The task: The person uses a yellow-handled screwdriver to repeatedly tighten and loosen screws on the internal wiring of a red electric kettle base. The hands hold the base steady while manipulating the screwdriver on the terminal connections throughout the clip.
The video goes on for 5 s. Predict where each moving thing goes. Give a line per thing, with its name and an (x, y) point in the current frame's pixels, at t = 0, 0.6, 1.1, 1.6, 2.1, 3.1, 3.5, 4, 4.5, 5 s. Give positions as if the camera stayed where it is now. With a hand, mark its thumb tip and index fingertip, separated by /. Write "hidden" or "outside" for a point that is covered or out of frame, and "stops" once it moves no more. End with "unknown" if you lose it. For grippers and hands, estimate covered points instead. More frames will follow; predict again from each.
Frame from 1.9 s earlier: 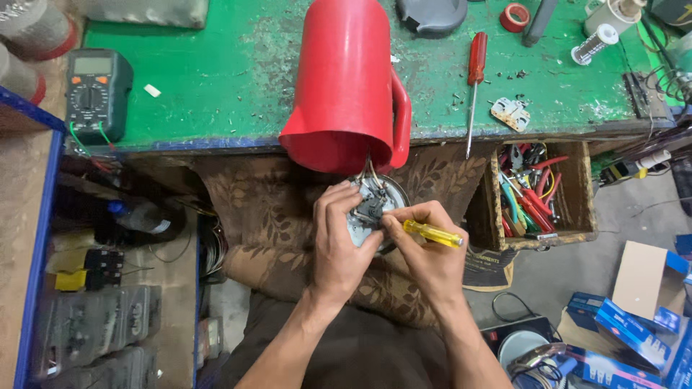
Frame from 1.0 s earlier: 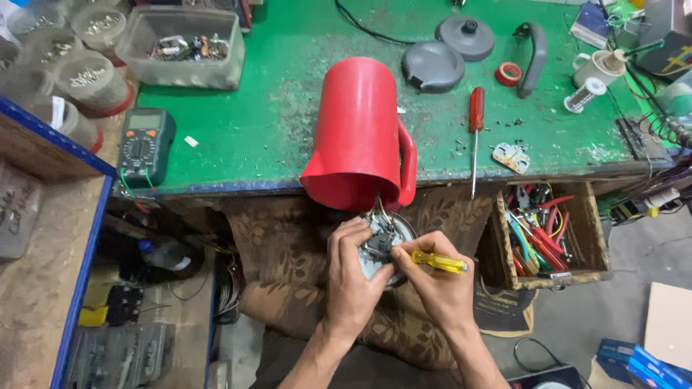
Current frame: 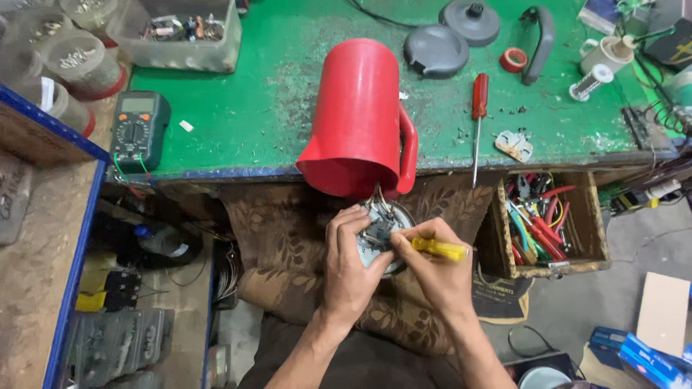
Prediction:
yellow-handled screwdriver: (429, 246) (436, 249) (437, 247) (434, 251) (429, 230) (428, 235) (418, 232) (426, 224) (426, 226) (416, 241)
left hand: (391, 248)/(369, 224) (401, 250)/(374, 219) (399, 248)/(372, 214) (401, 247)/(373, 215) (401, 248)/(372, 215) (397, 243)/(370, 209) stops
right hand: (395, 236)/(402, 238) (398, 237)/(408, 238) (399, 237)/(412, 237) (395, 238)/(406, 238) (392, 236)/(404, 231) (395, 227)/(405, 228) (390, 227)/(397, 225) (391, 229)/(404, 221) (390, 226)/(401, 223) (388, 234)/(391, 231)

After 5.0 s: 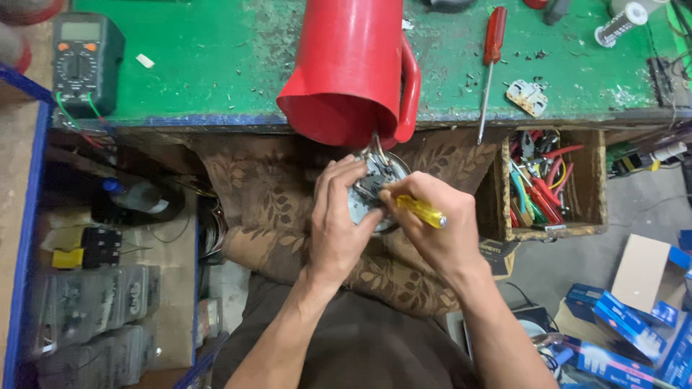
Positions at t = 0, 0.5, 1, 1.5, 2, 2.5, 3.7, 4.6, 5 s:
yellow-handled screwdriver: (414, 206) (429, 202) (440, 209) (427, 209) (410, 226) (408, 222) (407, 225) (407, 224) (416, 222)
left hand: (391, 207)/(364, 167) (393, 206)/(362, 169) (394, 203)/(362, 167) (384, 205)/(362, 164) stops
right hand: (383, 197)/(387, 194) (388, 194)/(400, 193) (399, 199)/(415, 195) (390, 196)/(400, 191) (383, 204)/(384, 208) (380, 199)/(385, 200) (381, 206)/(383, 212) (382, 199)/(388, 202) (384, 201)/(393, 205)

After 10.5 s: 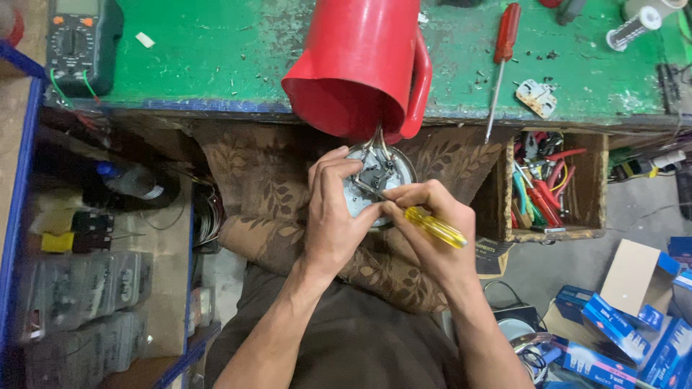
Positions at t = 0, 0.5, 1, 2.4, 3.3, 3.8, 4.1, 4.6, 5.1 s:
yellow-handled screwdriver: (426, 223) (444, 229) (416, 226) (413, 221) (410, 223) (409, 222) (406, 218) stops
left hand: (385, 201)/(359, 167) (389, 196)/(362, 162) (377, 195)/(360, 156) (371, 192)/(358, 155) stops
right hand: (385, 204)/(398, 205) (411, 212)/(407, 190) (387, 219)/(388, 205) (379, 203)/(384, 204) (379, 199)/(382, 203) (376, 203)/(380, 205) (378, 201)/(379, 202) stops

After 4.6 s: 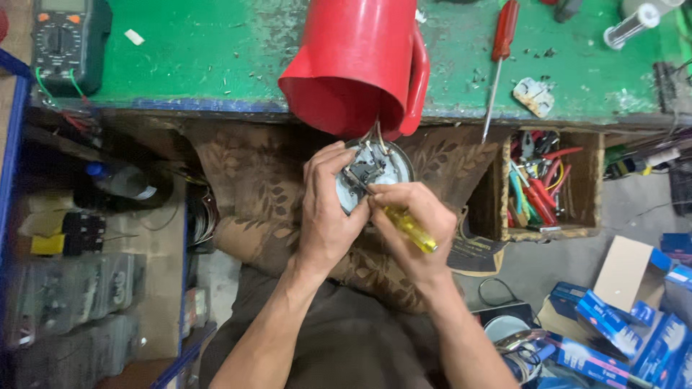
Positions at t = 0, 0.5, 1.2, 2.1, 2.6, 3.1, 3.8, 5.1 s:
yellow-handled screwdriver: (404, 223) (404, 217) (420, 207) (401, 212) (402, 212) (405, 213) (414, 208) (401, 217)
right hand: (372, 201)/(375, 203) (372, 199)/(377, 201) (380, 191)/(392, 191) (365, 192)/(375, 195) (368, 195)/(381, 194) (366, 201)/(368, 197) (370, 197)/(380, 192) (365, 193)/(370, 197)

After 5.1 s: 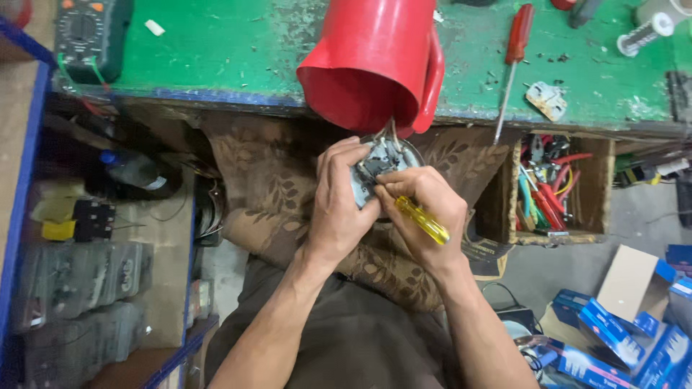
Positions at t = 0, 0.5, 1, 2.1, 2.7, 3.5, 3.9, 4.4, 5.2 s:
yellow-handled screwdriver: (414, 214) (418, 212) (451, 219) (435, 206) (435, 213) (430, 214) (427, 210) (423, 215) (437, 213)
left hand: (370, 189)/(366, 151) (367, 192)/(364, 151) (385, 188)/(368, 153) (389, 189)/(384, 152) (390, 186)/(380, 153) (385, 191)/(370, 154) (382, 187)/(370, 152) (381, 189)/(368, 155) (385, 190)/(374, 155)
right hand: (379, 188)/(385, 193) (376, 193)/(387, 195) (410, 187)/(423, 193) (398, 183)/(402, 189) (397, 188)/(403, 192) (387, 194)/(399, 196) (392, 186)/(401, 191) (393, 186)/(397, 191) (396, 191)/(404, 192)

